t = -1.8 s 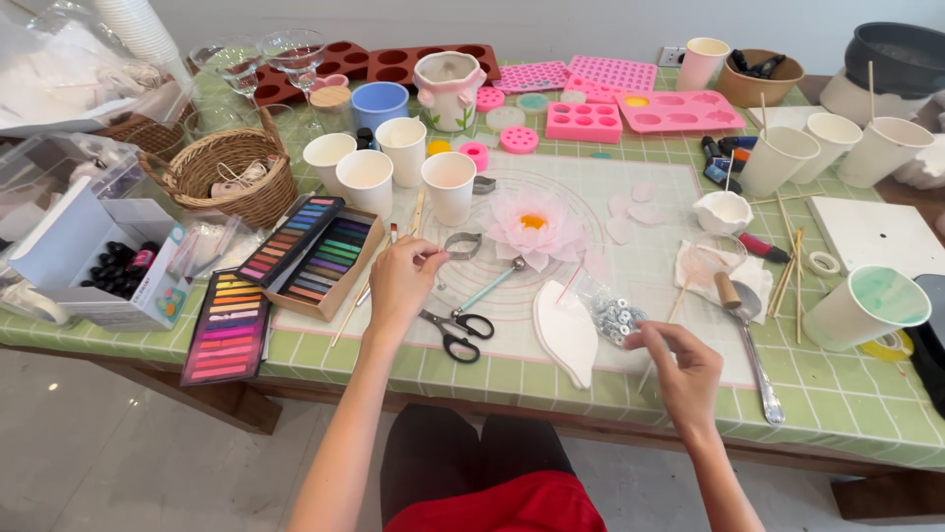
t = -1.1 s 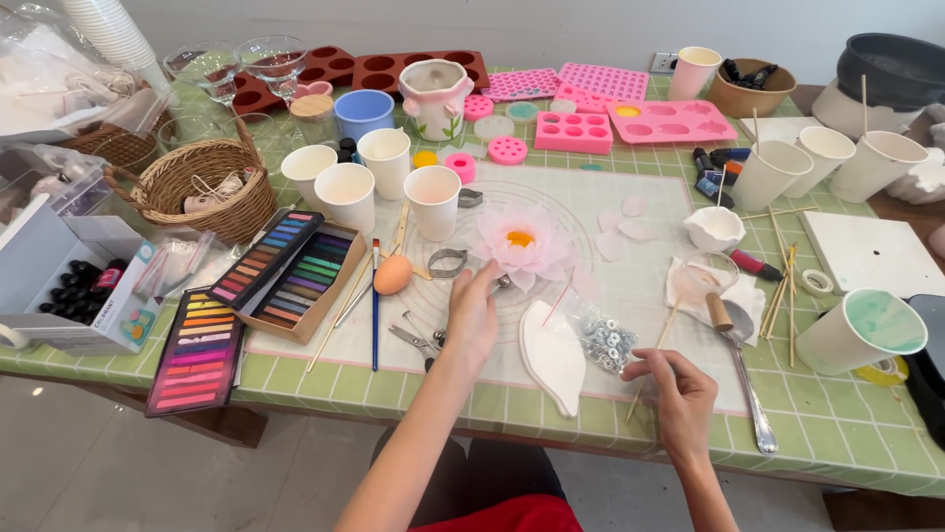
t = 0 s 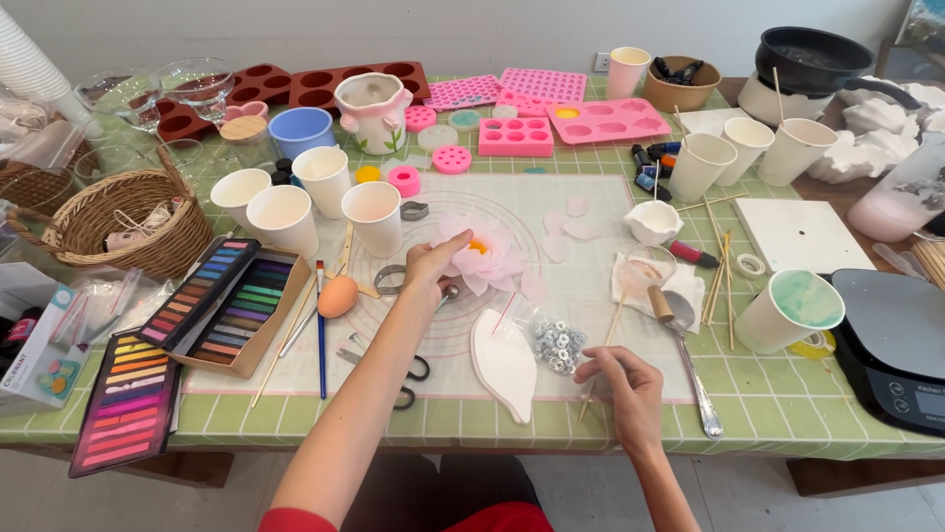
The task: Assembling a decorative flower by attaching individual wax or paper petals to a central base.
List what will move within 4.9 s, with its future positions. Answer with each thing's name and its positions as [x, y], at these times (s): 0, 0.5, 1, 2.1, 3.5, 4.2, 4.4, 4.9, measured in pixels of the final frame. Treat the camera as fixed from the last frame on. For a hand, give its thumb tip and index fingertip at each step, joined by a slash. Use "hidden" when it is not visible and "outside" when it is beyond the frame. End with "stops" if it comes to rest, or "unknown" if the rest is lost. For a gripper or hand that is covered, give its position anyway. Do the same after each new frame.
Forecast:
pink lotus flower with yellow center: [481, 251] [483, 250] [471, 243] [592, 371] [673, 340] [599, 383] [623, 366] [637, 352]
translucent pale pink petal: hidden hidden hidden [516, 264] [516, 264] [500, 262] [502, 245] [499, 266]
left hand: [468, 233]/[454, 245] [468, 236]/[460, 240] [449, 235]/[450, 233] [538, 353]/[556, 325] [490, 248]/[488, 240] [495, 258]/[488, 249] [493, 242]/[489, 225] [485, 249]/[486, 241]
right hand: [601, 354]/[584, 355] [602, 352]/[585, 354] [605, 353]/[588, 356] [582, 402]/[599, 347] [641, 367]/[648, 338] [588, 422]/[594, 390] [598, 404]/[613, 364] [627, 376]/[623, 353]

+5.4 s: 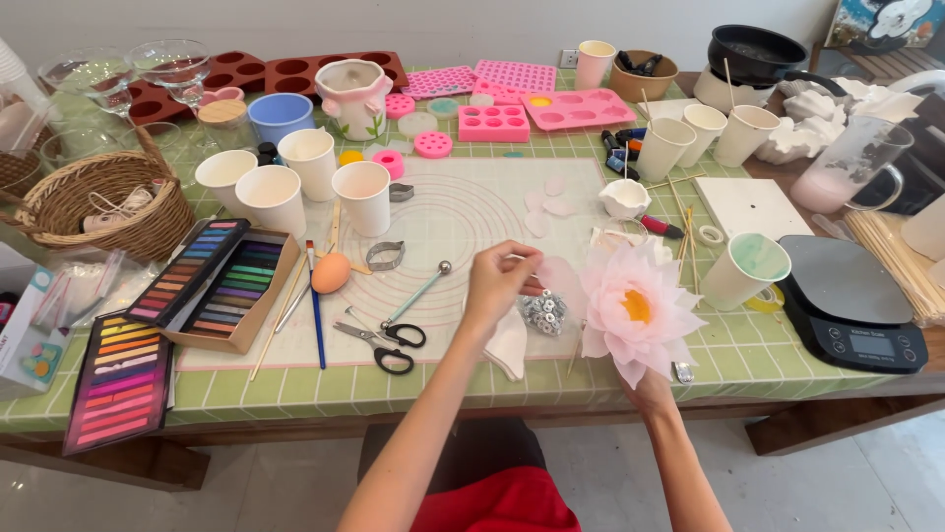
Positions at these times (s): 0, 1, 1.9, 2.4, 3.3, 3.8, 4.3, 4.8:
pink lotus flower with yellow center: [635, 307] [625, 327] [628, 329] [627, 332] [608, 339] stops
translucent pale pink petal: [557, 276] [585, 274] [587, 274] [585, 281] [588, 272] stops
left hand: [535, 256]/[537, 256] [574, 255]/[581, 257] [578, 256]/[584, 259] [574, 269]/[579, 271] [588, 249]/[590, 258] stops
right hand: [621, 333]/[622, 303] [600, 349]/[622, 312] [607, 351]/[622, 317] [613, 351]/[622, 317] [613, 359]/[613, 324] stops

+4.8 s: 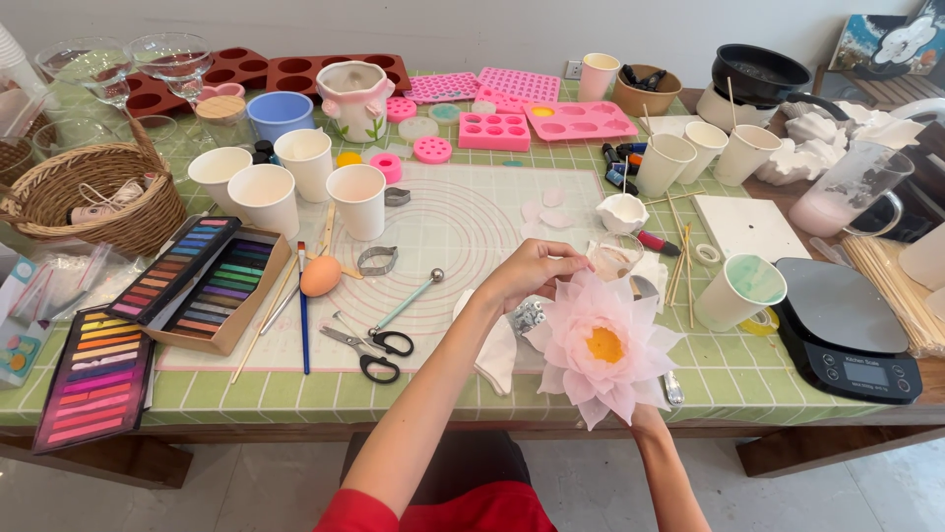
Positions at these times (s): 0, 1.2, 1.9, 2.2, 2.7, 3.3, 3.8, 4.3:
pink lotus flower with yellow center: [604, 346] [579, 290] [569, 302] [563, 303] [572, 302] [587, 288] [605, 258] [573, 270]
translucent pale pink petal: [585, 279] [548, 233] [541, 234] [541, 240] [537, 238] [531, 234] [530, 234] [523, 227]
left hand: [584, 261]/[589, 271] [531, 217]/[544, 233] [527, 208]/[545, 227] [533, 222]/[542, 234] [524, 219]/[536, 233] [515, 218]/[524, 223] [513, 220]/[523, 225] [505, 214]/[514, 219]
right hand: [604, 366]/[609, 330] [568, 320]/[581, 287] [558, 332]/[568, 295] [556, 339]/[566, 302] [569, 338]/[570, 316] [615, 298]/[594, 275] [642, 265]/[613, 237] [597, 260]/[574, 243]

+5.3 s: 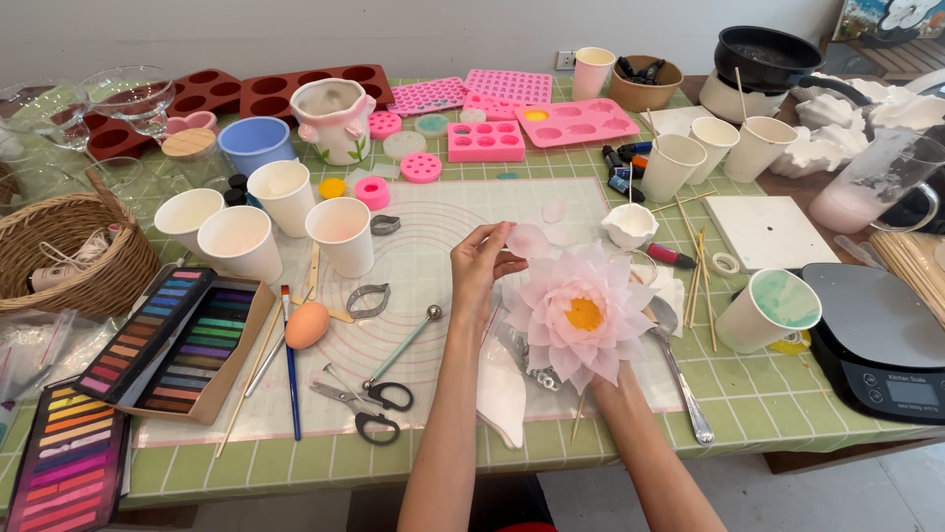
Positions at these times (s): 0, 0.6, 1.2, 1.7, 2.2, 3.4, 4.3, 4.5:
pink lotus flower with yellow center: [582, 315] [574, 313] [574, 311] [573, 312] [572, 310] [574, 311] [597, 302] [600, 301]
translucent pale pink petal: [527, 241] [535, 251] [539, 254] [538, 254] [537, 254] [540, 253] [552, 247] [553, 247]
left hand: [503, 227]/[515, 229] [522, 235]/[530, 236] [529, 241]/[536, 244] [528, 241]/[536, 244] [528, 240]/[535, 247] [532, 240]/[540, 249] [515, 234]/[530, 241] [514, 236]/[529, 241]
right hand: [600, 307]/[577, 284] [580, 312]/[569, 293] [585, 303]/[564, 292] [586, 301]/[563, 291] [585, 298]/[562, 291] [581, 307]/[566, 289] [601, 308]/[592, 284] [609, 303]/[594, 282]

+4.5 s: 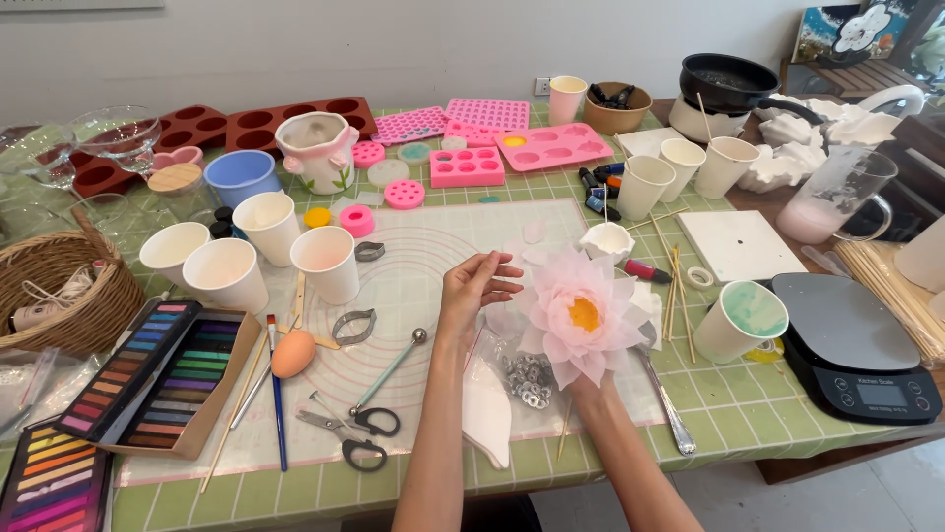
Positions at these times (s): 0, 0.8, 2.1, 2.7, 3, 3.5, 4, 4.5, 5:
pink lotus flower with yellow center: [580, 315] [559, 326] [544, 333] [551, 326] [556, 323] [569, 305] stops
left hand: [493, 254]/[508, 258] [555, 250]/[553, 255] [544, 252]/[535, 267] [533, 247]/[531, 262] [481, 261]/[487, 257] [474, 391]/[463, 375] [502, 401]/[476, 369] [503, 405]/[478, 375] [505, 408]/[478, 378]
right hand: [589, 316]/[574, 297] [550, 345]/[559, 308] [549, 331]/[537, 306] [558, 339]/[549, 302] [564, 320]/[547, 296] [581, 295]/[562, 282] [589, 299]/[566, 284] stops

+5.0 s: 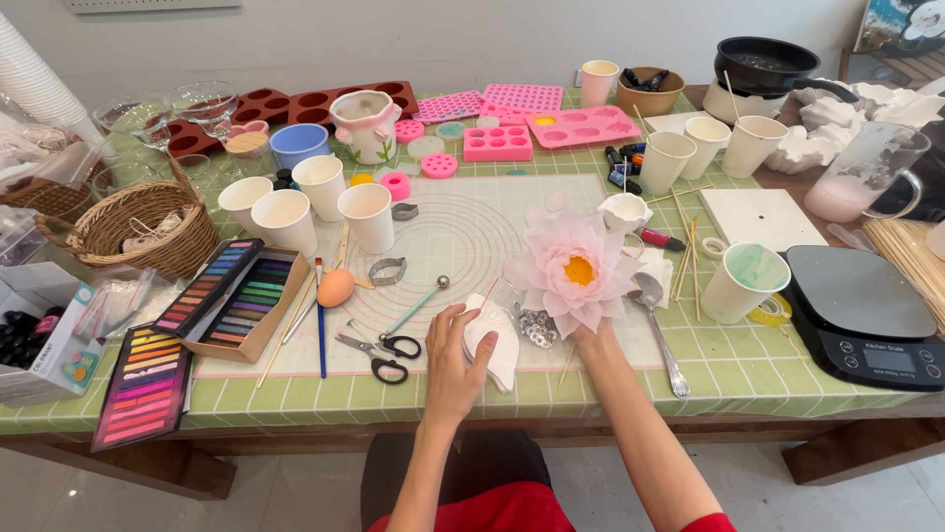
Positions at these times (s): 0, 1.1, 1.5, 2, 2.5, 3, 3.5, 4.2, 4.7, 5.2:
translucent pale pink petal: [515, 273] [512, 275] [516, 246] [535, 226] [536, 233] [541, 234] [573, 205] [570, 219] [570, 218] hidden
left hand: [495, 334]/[475, 312] [509, 263]/[496, 259] [506, 227]/[502, 230] [519, 212]/[515, 210] [523, 219]/[522, 219] [525, 225]/[527, 226] [561, 185]/[560, 186] [570, 201]/[565, 210] [569, 200]/[567, 207] [462, 222]/[470, 221]
right hand: [594, 263]/[573, 247] [596, 276]/[589, 264] [592, 274]/[583, 260] [597, 262]/[581, 246] [590, 266]/[580, 249] [597, 265]/[585, 248] [588, 265]/[572, 251] [590, 272]/[575, 256] [590, 273]/[576, 258] [592, 260]/[580, 241]

